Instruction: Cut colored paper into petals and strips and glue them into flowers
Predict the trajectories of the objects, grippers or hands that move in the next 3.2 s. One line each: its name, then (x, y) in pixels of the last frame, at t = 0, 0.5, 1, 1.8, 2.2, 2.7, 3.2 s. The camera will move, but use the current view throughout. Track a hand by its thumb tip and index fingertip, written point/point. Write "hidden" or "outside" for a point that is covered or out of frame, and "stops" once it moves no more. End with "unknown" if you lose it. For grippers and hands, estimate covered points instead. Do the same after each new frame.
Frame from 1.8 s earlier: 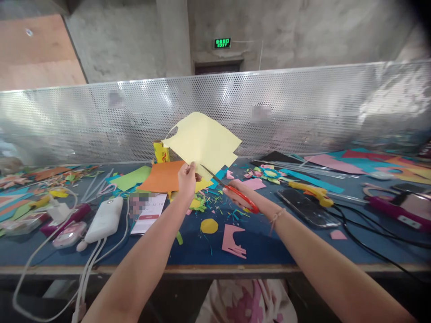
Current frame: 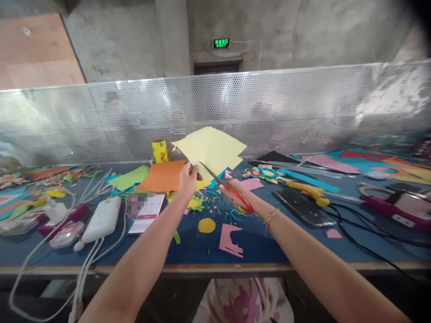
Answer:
pale yellow paper sheet: (211, 150) (213, 152) (216, 155) (214, 160) (213, 170) (216, 171) (213, 173)
left hand: (199, 165)/(199, 169) (201, 166)/(200, 172) (204, 167)/(204, 169) (207, 169)/(209, 164) (213, 171)/(209, 171) (211, 171)/(208, 167) (194, 162)/(192, 168)

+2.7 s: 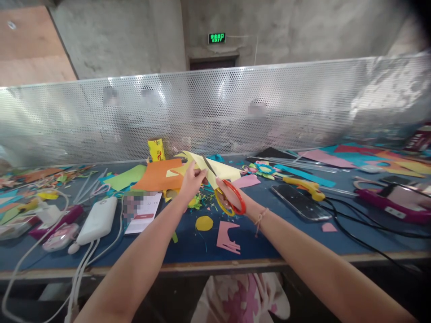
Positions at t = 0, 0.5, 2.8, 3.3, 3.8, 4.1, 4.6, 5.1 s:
pale yellow paper sheet: (213, 169) (209, 170) (195, 162) (197, 163) (195, 162) (195, 162) (196, 164) (195, 154)
red and yellow scissors: (221, 184) hidden hidden hidden hidden (222, 179) (222, 180) (241, 170)
left hand: (208, 168)/(204, 165) (190, 160)/(188, 166) (203, 164)/(199, 161) (204, 165)/(201, 163) (202, 166)/(201, 166) (202, 167)/(202, 167) (203, 169)/(203, 168) (194, 167)/(194, 165)

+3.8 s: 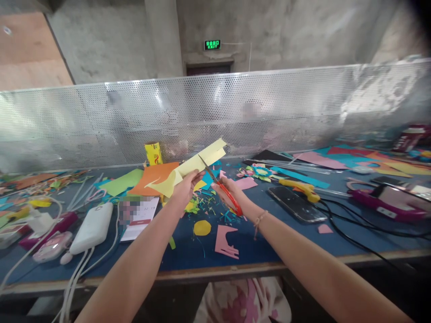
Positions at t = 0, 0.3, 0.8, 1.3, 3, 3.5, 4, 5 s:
pale yellow paper sheet: (192, 166) (192, 166) (193, 168) (193, 158) hidden (201, 177) stops
red and yellow scissors: hidden (219, 183) (219, 184) (238, 173) (251, 173) (238, 177) (228, 184) (230, 187)
small pale yellow paper strip: hidden hidden hidden (210, 166) (237, 183) (219, 178) (208, 175) (208, 175)

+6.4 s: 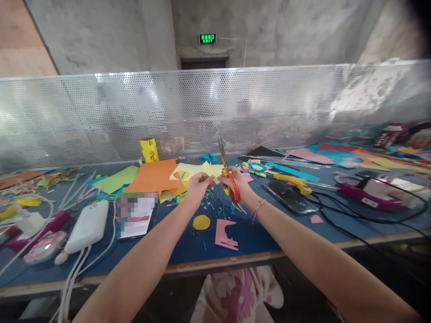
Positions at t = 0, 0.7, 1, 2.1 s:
red and yellow scissors: (227, 173) (226, 173) (222, 185) (219, 185)
small pale yellow paper strip: (211, 171) (194, 163) (184, 161) (190, 162)
left hand: (216, 175)/(210, 180) (207, 169)/(204, 174) (198, 163)/(195, 168) (203, 166)/(200, 170)
right hand: (216, 177)/(225, 173) (216, 176)/(225, 174) (211, 184)/(219, 182) (209, 184)/(216, 186)

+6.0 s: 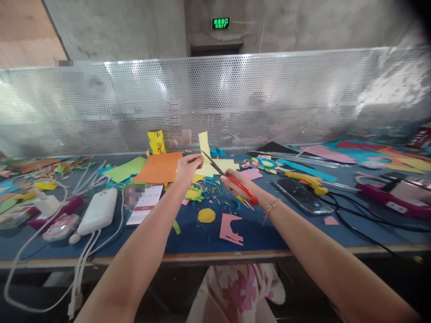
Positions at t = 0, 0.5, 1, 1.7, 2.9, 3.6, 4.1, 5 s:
red and yellow scissors: (228, 177) (227, 177) (227, 177) (237, 166) stops
small pale yellow paper strip: (205, 147) (202, 146) (204, 148) (209, 154) (221, 177) (227, 174) stops
green and yellow paper flower: (193, 193) (193, 193) (193, 193) (193, 193) (193, 193) (194, 193) (194, 195) (199, 171)
left hand: (205, 157)/(204, 156) (204, 158)/(203, 154) (204, 159)/(202, 154) (217, 165)/(211, 166) (223, 181)/(216, 183) (192, 194)/(190, 186) (191, 195)/(193, 187) (202, 167)/(201, 161)
right hand: (218, 179)/(227, 181) (218, 179)/(227, 182) (218, 181)/(228, 184) (222, 170)/(230, 168) (224, 171)/(233, 167) (223, 175)/(233, 170) stops

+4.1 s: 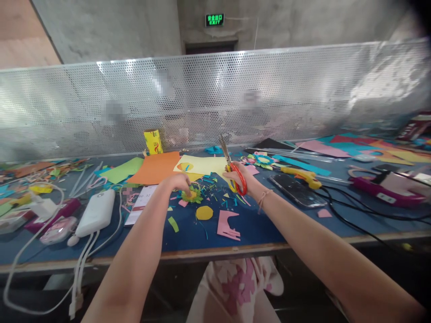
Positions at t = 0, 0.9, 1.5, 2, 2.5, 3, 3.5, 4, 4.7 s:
green and yellow paper flower: (191, 194) (196, 170) (198, 167) (202, 173) (207, 181) (208, 185) (209, 181) stops
left hand: (189, 194)/(190, 186) (199, 166)/(198, 160) (197, 166)/(194, 159) (200, 171)/(198, 161) (210, 175)/(205, 169) (207, 187)/(208, 173) (211, 178)/(204, 167) (207, 175)/(203, 167) (205, 176)/(203, 169)

